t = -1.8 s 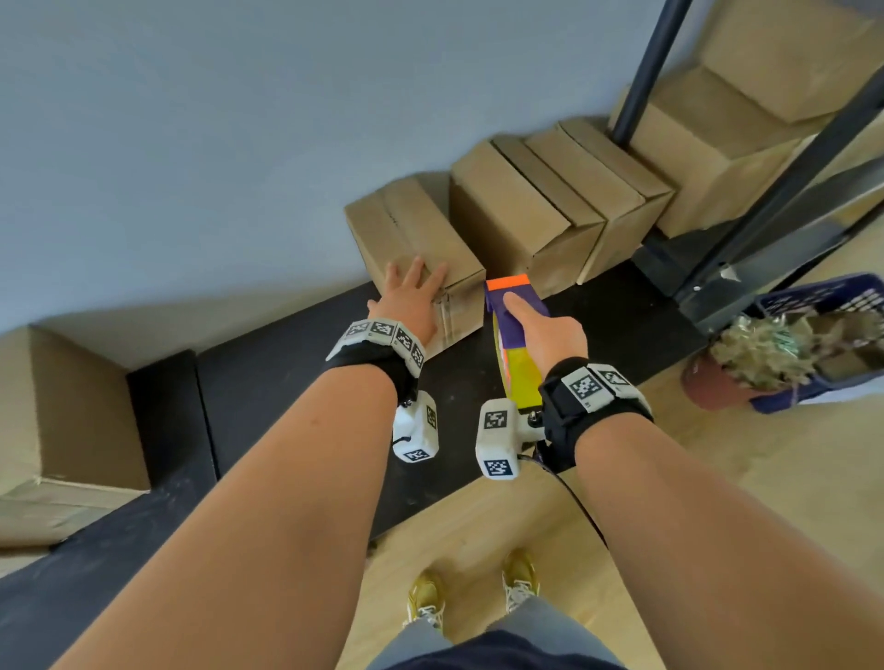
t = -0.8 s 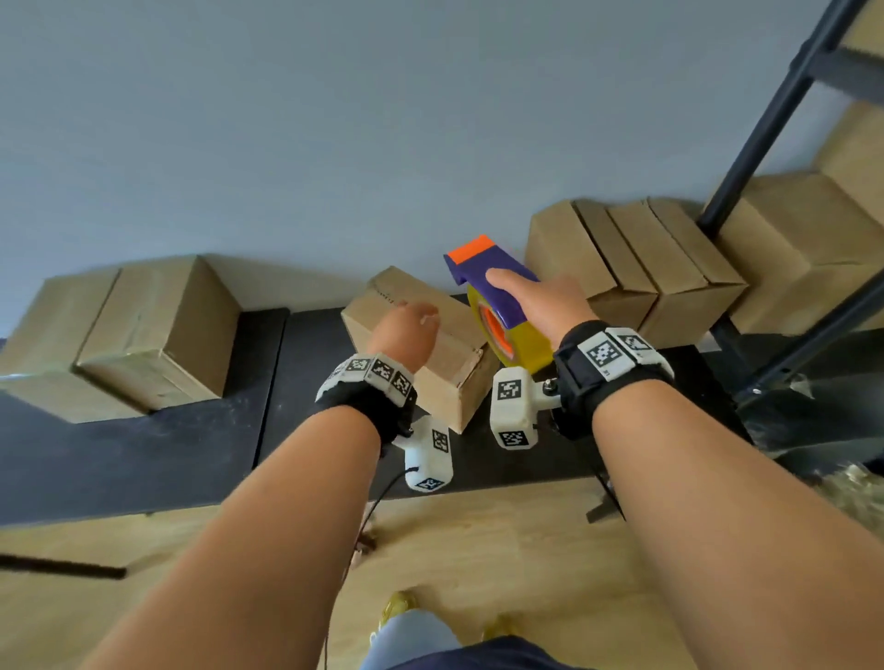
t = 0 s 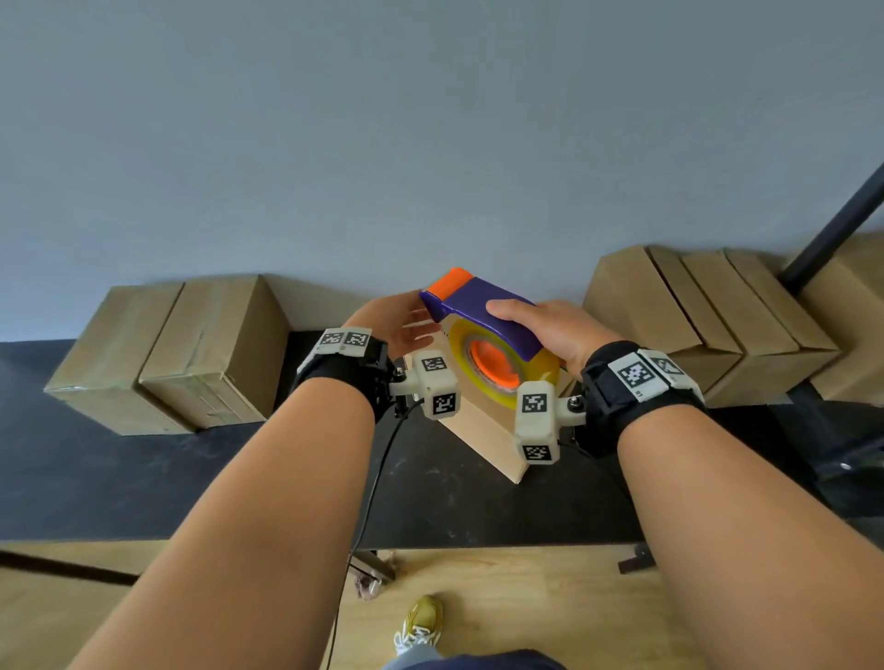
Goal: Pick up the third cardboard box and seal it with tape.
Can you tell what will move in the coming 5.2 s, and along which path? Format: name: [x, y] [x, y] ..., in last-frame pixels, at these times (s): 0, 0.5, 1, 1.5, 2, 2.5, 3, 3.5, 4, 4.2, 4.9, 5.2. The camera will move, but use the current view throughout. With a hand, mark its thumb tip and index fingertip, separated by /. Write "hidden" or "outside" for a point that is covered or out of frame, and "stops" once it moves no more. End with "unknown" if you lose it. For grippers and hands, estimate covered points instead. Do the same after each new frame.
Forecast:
purple and orange tape dispenser: [488, 336] [487, 339] [500, 345] [495, 344] [495, 342] [491, 345] [499, 349] [586, 398] [595, 422] [594, 422] [597, 422] [629, 448]
left hand: [433, 297]/[440, 307] [415, 296]/[409, 302] [409, 291]/[412, 300] [414, 310]/[417, 322] [435, 318]/[435, 327] [427, 331]/[442, 323] [430, 351]/[438, 325] [437, 351]/[440, 325] [460, 357]/[461, 333] [482, 372]/[471, 344] [511, 372]/[514, 345] [511, 371]/[513, 346]
right hand: [482, 307]/[493, 335] [470, 311]/[493, 328] [483, 319]/[506, 332] [474, 320]/[500, 328] [478, 318]/[501, 325] [468, 319]/[489, 330] [474, 327]/[498, 335] [562, 373]/[588, 382] [570, 399]/[602, 410] [571, 398]/[604, 405] [576, 405]/[604, 417] [619, 431]/[635, 445]

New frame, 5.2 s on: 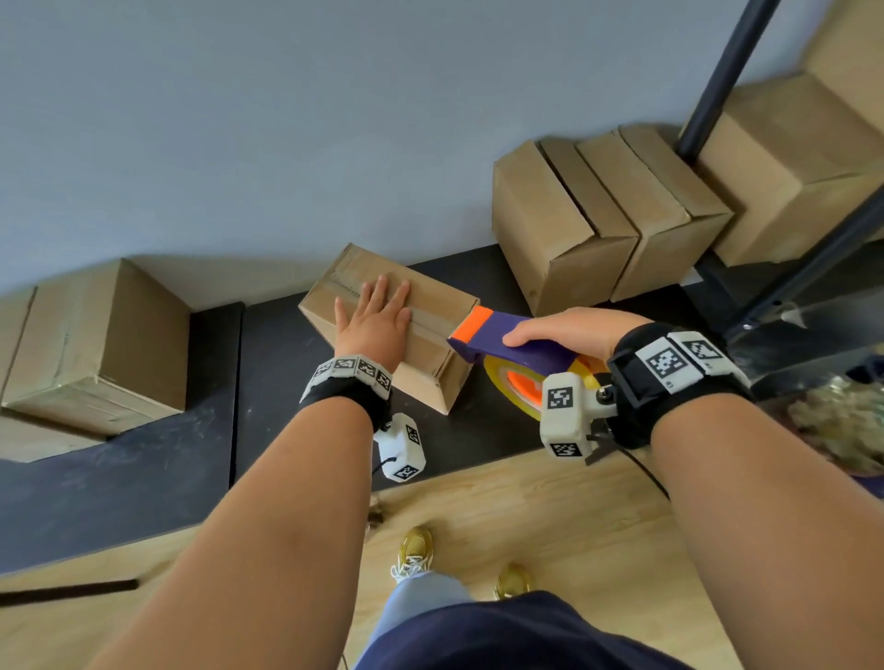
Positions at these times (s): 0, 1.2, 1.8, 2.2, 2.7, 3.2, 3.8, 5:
purple and orange tape dispenser: [519, 358] [534, 374] [551, 366] [543, 380] [517, 378] [522, 380] [531, 382] [541, 392]
left hand: [404, 305]/[405, 278] [465, 352]/[432, 297] [456, 347]/[432, 295] [455, 346]/[432, 296] [455, 350]/[431, 297] [456, 330]/[431, 295] stops
right hand: [503, 343]/[529, 353] [513, 363]/[541, 373] [539, 349]/[560, 363] [527, 368]/[557, 374] [497, 365]/[531, 374] [501, 372]/[536, 384] [513, 376]/[549, 386] [522, 369]/[552, 376]

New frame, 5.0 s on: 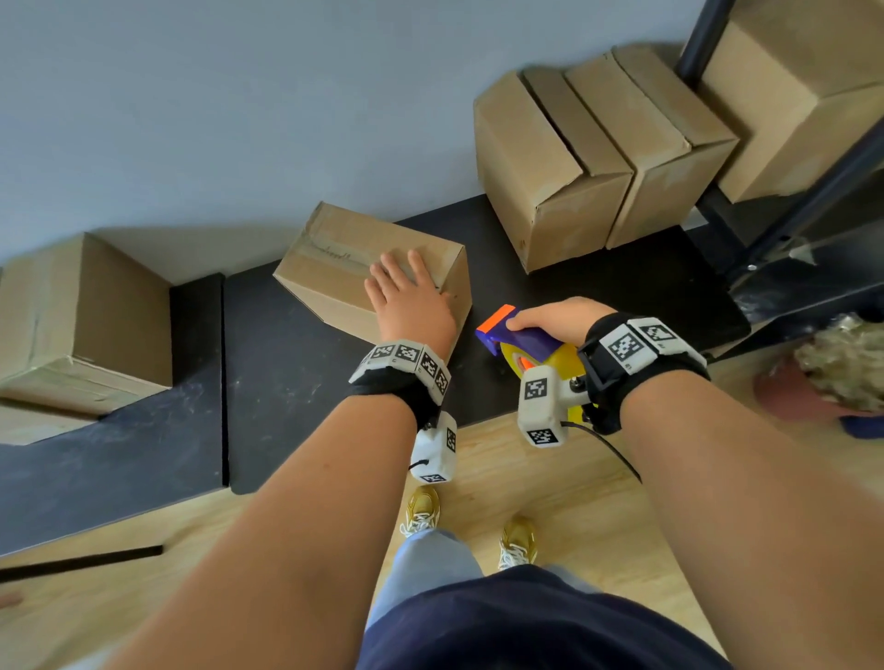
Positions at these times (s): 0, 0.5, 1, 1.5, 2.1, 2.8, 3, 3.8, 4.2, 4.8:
small cardboard box: [376, 279] [376, 279] [376, 279] [365, 293] [378, 302] stops
purple and orange tape dispenser: [528, 348] [530, 341] [528, 321] [519, 287] [495, 265] [489, 288] [509, 290] [500, 265] [490, 270] [492, 274]
left hand: [442, 288]/[408, 247] [444, 279]/[408, 250] [398, 287]/[400, 245] [397, 308]/[393, 264] [386, 214]/[421, 252] [404, 255]/[416, 248] [399, 222]/[395, 232] [392, 174]/[389, 186] [397, 199]/[393, 215] [392, 198]/[392, 205]
right hand: [508, 325]/[540, 331] [507, 319]/[541, 324] [502, 297]/[533, 303] [496, 257]/[530, 269] [473, 243]/[499, 266] [461, 262]/[492, 286] [487, 263]/[517, 284] [473, 228]/[510, 254] [462, 238]/[502, 262] [463, 245]/[506, 266]

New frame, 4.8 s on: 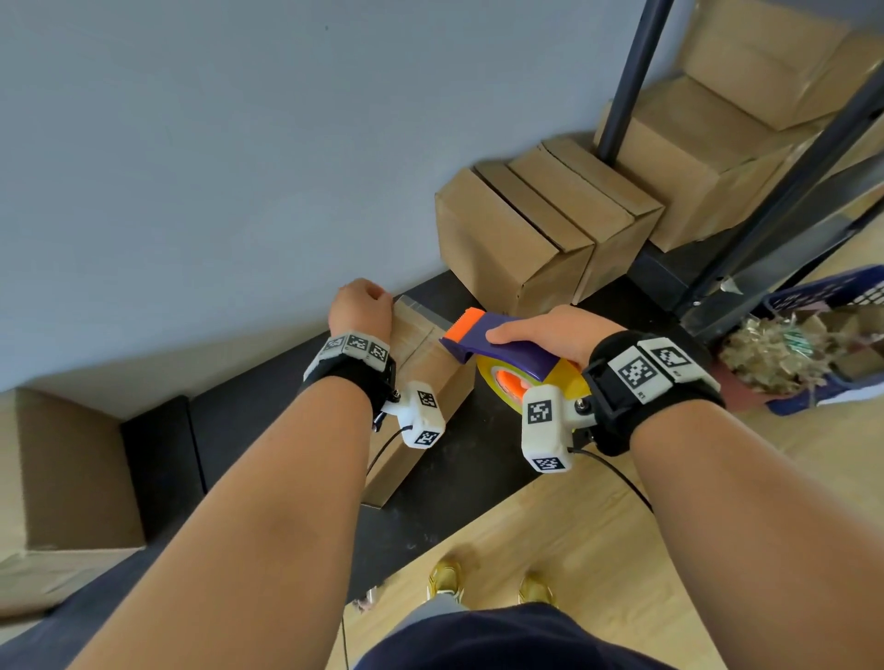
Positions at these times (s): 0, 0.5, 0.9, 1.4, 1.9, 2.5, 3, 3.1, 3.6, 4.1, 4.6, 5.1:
small cardboard box: [395, 395] [395, 395] [395, 395] [395, 395] [395, 395] [395, 395] [386, 404] [385, 405] [352, 399] [351, 399] [348, 403] [367, 399]
purple and orange tape dispenser: [511, 358] [524, 368] [557, 389] [645, 431] [593, 415] [603, 400] [597, 401] [595, 399] [532, 390] [514, 387] [534, 416] [531, 458]
left hand: [385, 295]/[383, 301] [437, 357]/[409, 313] [447, 392]/[407, 309] [444, 389]/[406, 308] [469, 342]/[409, 308] [471, 345]/[404, 308] [475, 344]/[428, 332] [476, 355]/[425, 333] [441, 371]/[401, 326] [441, 369]/[402, 326] [438, 392]/[411, 338] [393, 478]/[415, 406]
right hand: [484, 337]/[518, 346] [486, 336]/[514, 343] [498, 350]/[525, 356] [555, 384]/[574, 397] [521, 380]/[542, 383] [518, 350]/[533, 370] [537, 371]/[560, 378] [536, 377]/[556, 381] [489, 400]/[488, 350] [476, 429]/[501, 395] [509, 372]/[510, 373] [467, 379]/[432, 348]

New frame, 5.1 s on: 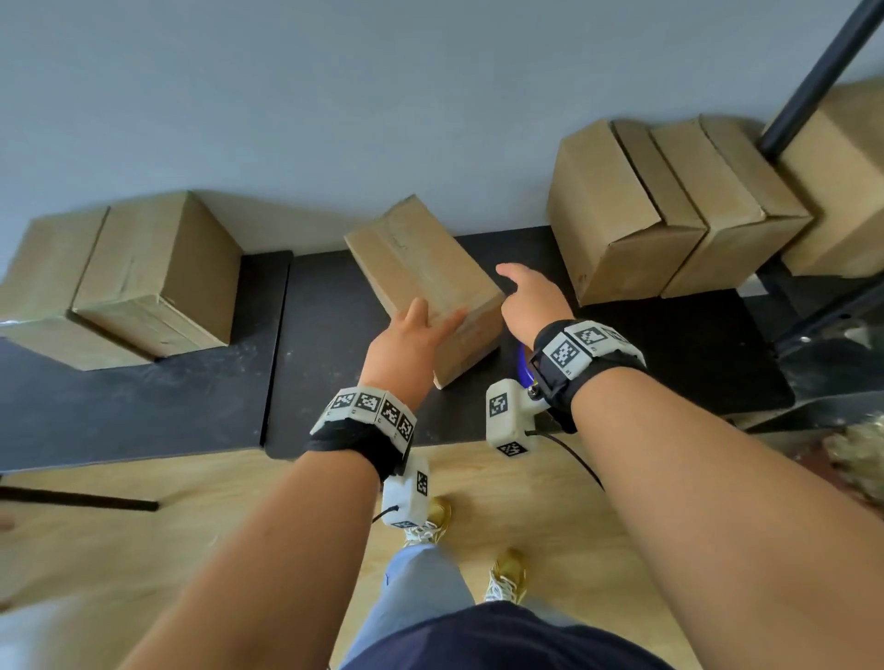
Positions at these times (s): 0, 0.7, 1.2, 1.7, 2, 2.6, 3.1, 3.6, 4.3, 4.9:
small cardboard box: [425, 287] [426, 279] [426, 277] [426, 276] [427, 277] [424, 275] [429, 271] [431, 269] [431, 269] [436, 263]
left hand: [420, 355]/[461, 303] [385, 335]/[400, 302] [396, 310]/[393, 316] [394, 310]/[403, 300] [402, 316]/[403, 304] [400, 329]/[400, 315] [381, 320]/[386, 301] [387, 309]/[391, 295] [382, 311]/[393, 297] [477, 297]/[467, 264]
right hand: [517, 301]/[498, 266] [489, 307]/[470, 295] [473, 306]/[473, 298] [471, 302]/[467, 297] [470, 306]/[472, 297] [433, 313]/[466, 294] [437, 307]/[466, 297] [464, 310]/[473, 306] [468, 311]/[472, 303] [567, 322]/[556, 319]

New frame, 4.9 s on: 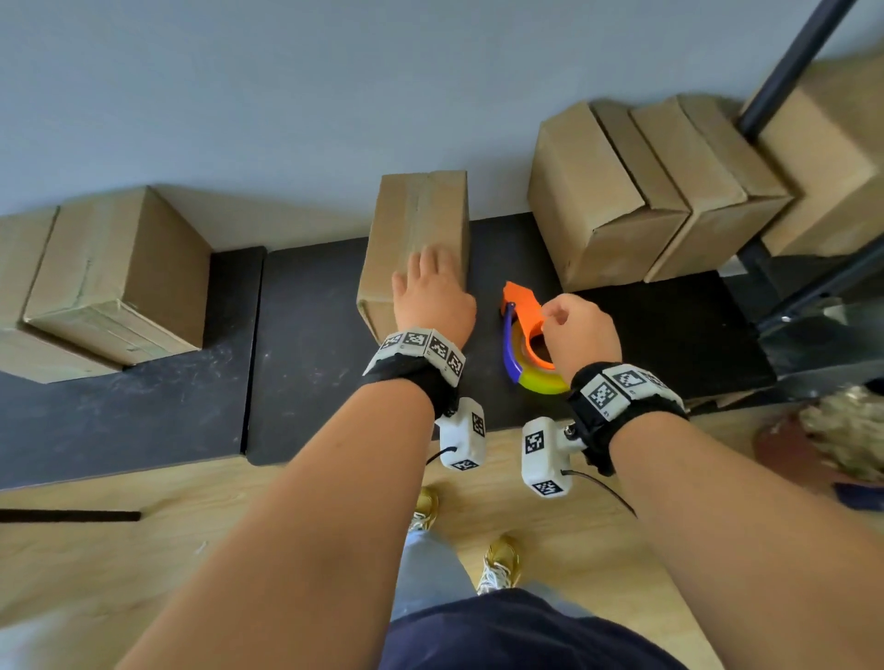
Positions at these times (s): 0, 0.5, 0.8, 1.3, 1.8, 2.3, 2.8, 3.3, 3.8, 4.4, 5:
small cardboard box: [416, 257] [384, 281] [394, 281] [375, 293] [360, 305] stops
purple and orange tape dispenser: [535, 341] [544, 332] [540, 330] [538, 319] [539, 313] [539, 302] [534, 302] [539, 314] [476, 260] [442, 245] [447, 251]
left hand: [460, 290]/[448, 256] [428, 293]/[420, 251] [440, 300]/[442, 265] [406, 322]/[419, 280] [417, 274]/[427, 265] [455, 209]/[466, 243] [441, 255]/[450, 254] [394, 193]/[387, 204] [371, 189]/[374, 197] [378, 203]/[379, 206] [372, 221]/[373, 204]
right hand: [553, 312]/[541, 310] [508, 348]/[529, 350] [489, 356]/[532, 350] [515, 333]/[529, 344] [518, 279]/[536, 304] [515, 279]/[526, 300] [511, 272]/[512, 294] [517, 287]/[526, 309] [472, 235]/[504, 262] [453, 227]/[488, 252] [451, 240]/[489, 267]

